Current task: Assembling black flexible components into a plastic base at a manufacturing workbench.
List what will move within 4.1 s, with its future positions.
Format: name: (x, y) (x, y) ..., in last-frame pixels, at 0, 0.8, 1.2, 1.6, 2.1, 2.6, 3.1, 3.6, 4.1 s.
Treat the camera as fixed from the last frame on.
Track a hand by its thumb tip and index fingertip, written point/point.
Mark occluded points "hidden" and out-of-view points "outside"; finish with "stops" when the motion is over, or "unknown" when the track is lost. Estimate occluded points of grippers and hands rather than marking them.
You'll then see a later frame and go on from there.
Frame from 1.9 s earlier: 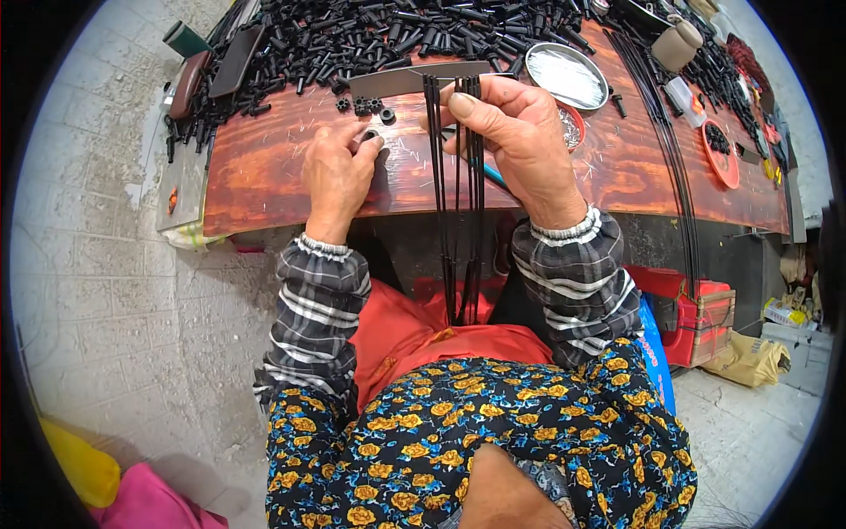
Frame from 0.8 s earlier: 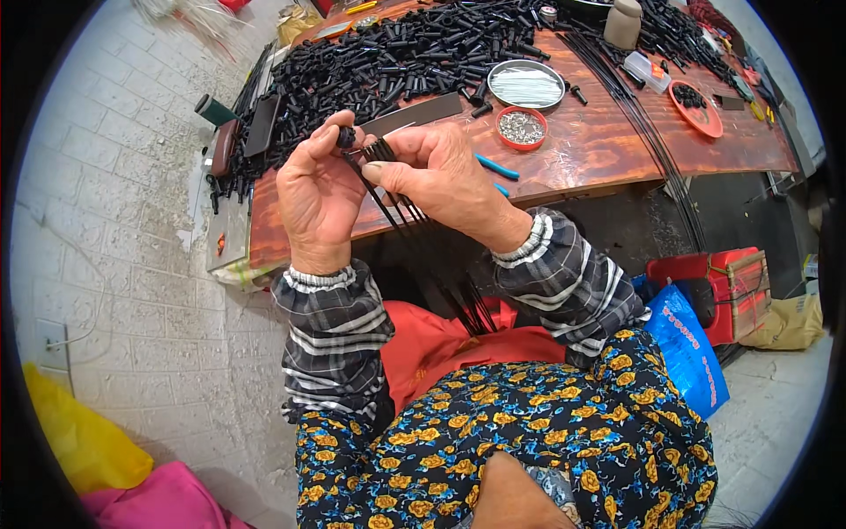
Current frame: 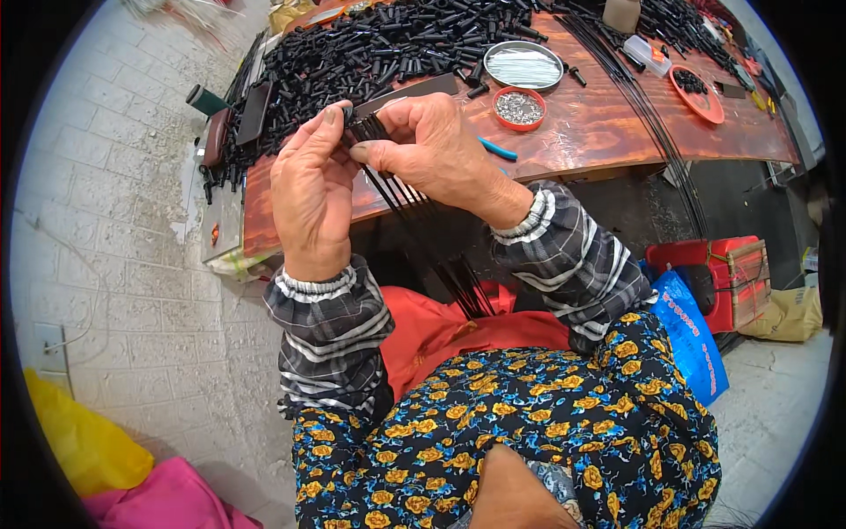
black umbrella rib bundle threaded on wire: (415, 218) (416, 214) (413, 218) (412, 229) (407, 239) (412, 246) (422, 256) (454, 213) (490, 201)
small black notched plastic hub: (349, 118) (352, 121) (344, 131) (334, 149) (328, 158) (331, 167) (343, 187) (391, 121) (448, 98)
left hand: (321, 113)/(339, 104) (341, 129)/(353, 106) (330, 141)/(345, 115) (319, 161)/(336, 125) (313, 171)/(330, 132) (310, 181)/(335, 139) (328, 205)/(374, 155) (373, 132)/(387, 93) (434, 123)/(429, 112)
right hand: (360, 147)/(387, 156) (360, 152)/(382, 158) (351, 161)/(387, 168) (352, 180)/(381, 187) (353, 180)/(377, 193) (359, 188)/(388, 197) (369, 214)/(403, 218) (403, 163)/(415, 170) (454, 130)/(449, 140)

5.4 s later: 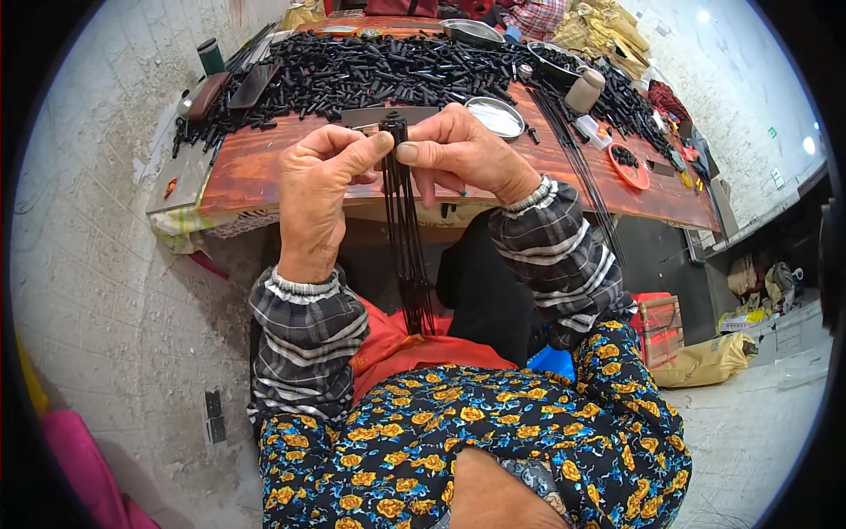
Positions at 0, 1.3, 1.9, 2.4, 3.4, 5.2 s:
black umbrella rib bundle threaded on wire: (406, 231) (401, 174) (397, 136) (400, 188) (371, 237) (365, 238)
small black notched plastic hub: (394, 123) (381, 76) (370, 64) (379, 132) (339, 196) (341, 216)
blue-handled cutting pliers: (449, 201) (449, 201) (449, 201) (435, 209) (405, 226) (414, 247)
left hand: (381, 140)/(378, 136) (390, 86)/(385, 65) (336, 44)/(386, 79) (348, 119)/(390, 145) (306, 175)/(358, 181) (375, 226)/(372, 204)
right hand: (401, 154)/(390, 173) (379, 166)/(372, 179) (401, 128)/(389, 112) (409, 132)/(409, 123) (415, 234)/(400, 212) (433, 258)/(411, 236)

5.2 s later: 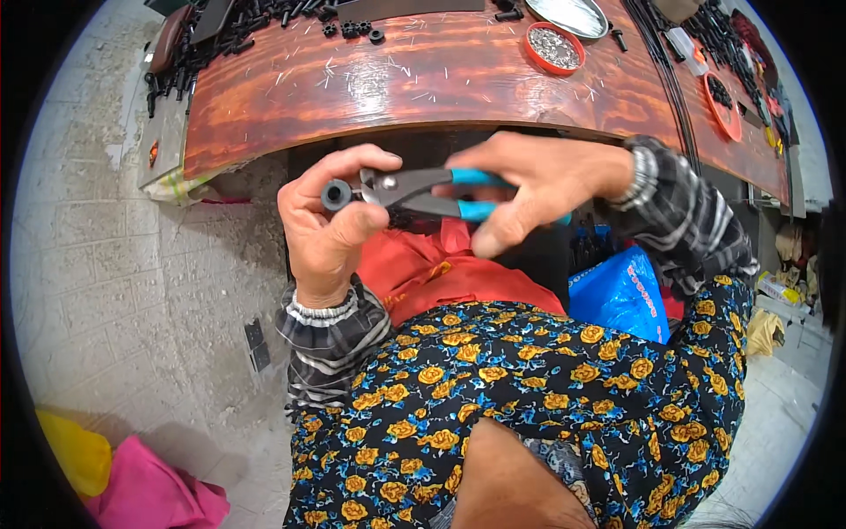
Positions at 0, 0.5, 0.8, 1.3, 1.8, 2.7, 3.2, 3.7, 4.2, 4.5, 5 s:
black umbrella rib bundle threaded on wire: (377, 225) (377, 208) (375, 200) (371, 200) (387, 191) (443, 153) (457, 152) (450, 159) (455, 177) (466, 166) (478, 164)
small black notched plastic hub: (336, 196) (329, 177) (322, 164) (319, 157) (332, 138) (401, 106) (417, 103) (418, 101) (411, 111) (410, 104) (441, 99)
blue-handled cutting pliers: (456, 193) (439, 158) (431, 153) (416, 134) (465, 97) (522, 10) (531, 5) (613, 2) (594, 50) (573, 37) (588, 57)
left hand: (387, 217)/(387, 155) (380, 197)/(381, 139) (237, 145)/(379, 129) (248, 131)/(369, 111) (254, 122)/(371, 95) (377, 111)/(419, 117) (396, 104)/(433, 115) (394, 104)/(435, 100) (443, 124)/(437, 97) (454, 117)/(443, 86) (397, 75)/(453, 58)
right hand: (481, 239)/(450, 187) (501, 199)/(475, 168) (478, 188)/(454, 160) (465, 137)/(433, 92) (460, 131)/(476, 116) (541, 39)/(534, 29) (547, 38)/(539, 28) (553, 45)/(553, 32) (483, 119)/(487, 92) (492, 127)/(475, 86) (485, 99)/(476, 80)

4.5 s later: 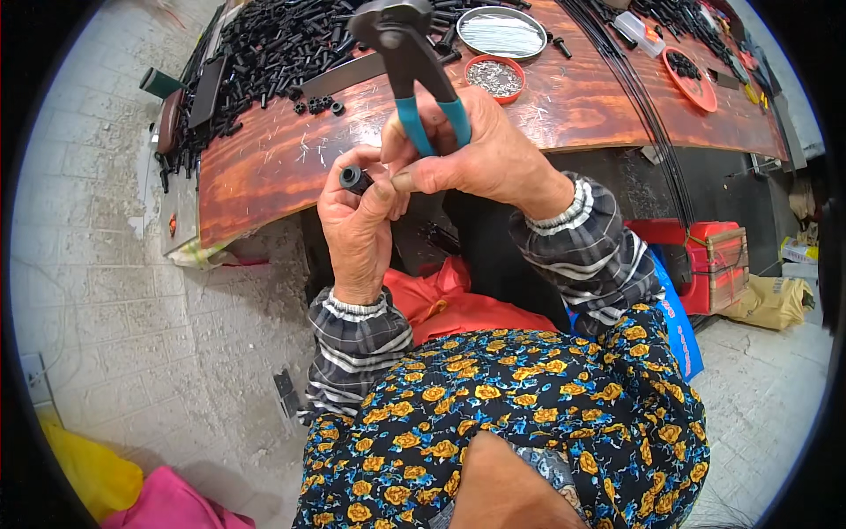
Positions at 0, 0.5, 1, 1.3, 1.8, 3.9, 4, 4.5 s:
black umbrella rib bundle threaded on wire: (407, 218) (423, 213) (420, 215) (423, 214) (423, 214) (403, 227) (399, 229) (386, 240)
small black notched plastic hub: (350, 176) (380, 164) (382, 164) (381, 164) (382, 162) (360, 187) (356, 189) (343, 195)
blue-handled cutting pliers: (422, 93) (444, 101) (471, 108) (473, 108) (470, 107) (442, 128) (448, 141) (437, 170)
left hand: (383, 180)/(379, 151) (333, 155)/(388, 122) (339, 156)/(391, 123) (338, 160)/(390, 127) (341, 155)/(394, 125) (323, 162)/(397, 143) (315, 165)/(393, 145) (295, 175)/(381, 161)
right hand: (407, 184)/(389, 151) (406, 157)/(392, 144) (406, 155)/(400, 150) (407, 156)/(403, 150) (408, 162)/(403, 153) (427, 174)/(437, 159) (436, 179)/(446, 163) (449, 178)/(428, 143)

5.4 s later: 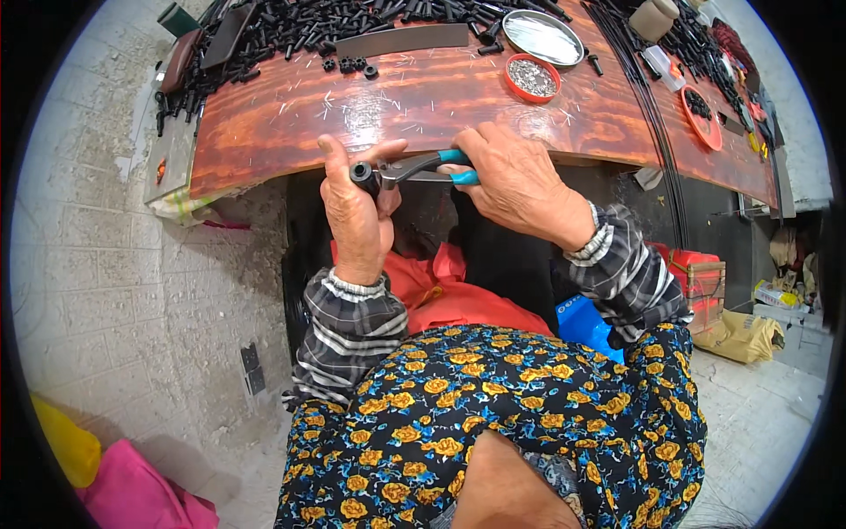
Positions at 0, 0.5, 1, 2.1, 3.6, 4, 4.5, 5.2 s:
black umbrella rib bundle threaded on wire: (399, 225) (398, 224) (343, 199) (277, 313) hidden hidden hidden hidden
small black notched plastic hub: (361, 173) (360, 173) (258, 170) (249, 281) hidden hidden hidden hidden
blue-handled cutting pliers: (439, 168) (437, 170) (472, 102) (470, 107) (470, 107) (470, 107) (470, 107) (472, 81)
bundle of loose black umbrella ribs: (652, 119) (652, 119) (652, 119) (652, 119) (627, 59) (649, 64) (714, 70) (737, 52)
left hand: (319, 142)/(401, 149) (324, 139)/(407, 159) (210, 155)/(282, 114) (238, 266)/(250, 264) (345, 333)/(351, 331) (302, 283)/(305, 279) (323, 195)/(324, 183) (495, 122)/(490, 97)
right hand: (456, 167)/(476, 154) (467, 179)/(487, 158) (491, 118)/(502, 104) (658, 121)/(664, 117) (673, 117)/(677, 125) (669, 129)/(672, 145) (692, 114)/(689, 116) (709, 53)/(694, 61)

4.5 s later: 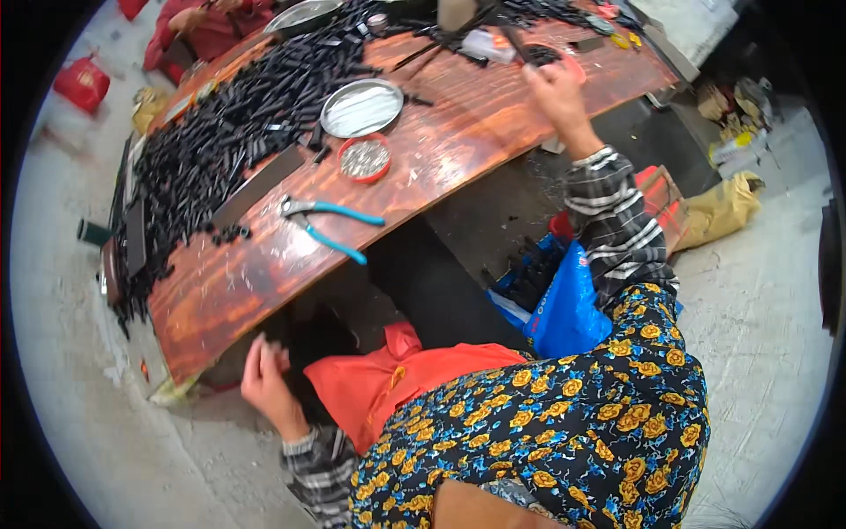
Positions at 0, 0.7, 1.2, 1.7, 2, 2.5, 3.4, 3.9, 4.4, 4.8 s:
blue-handled cutting pliers: (328, 224) (319, 192) (319, 212) stops
bundle of loose black umbrella ribs: (496, 24) outside (459, 31) (233, 175) (181, 202) (151, 292) (174, 343) (175, 374) (180, 372) (182, 380)
small black plastic peg: (419, 101) (419, 101) (419, 101) (419, 101) (419, 101) (436, 130) (405, 153) (316, 228) stops
left hand: (265, 348)/(262, 336) (354, 216)/(339, 197) (313, 239)/(315, 220) (319, 266)/(307, 236) (276, 248)/(277, 200) (128, 291)/(142, 232) (138, 341)/(140, 289) (148, 357)/(150, 309) (151, 368)/(153, 312) (151, 376)/(155, 319)
right hand: (526, 71)/(527, 75) (498, 3)/(490, 24) (448, 45)/(435, 61) (345, 228)/(338, 213) (342, 241)/(340, 246) (433, 139)/(442, 128) (236, 367)/(244, 362) (226, 350)/(234, 343) (225, 393)/(220, 382) (229, 396)/(238, 390)

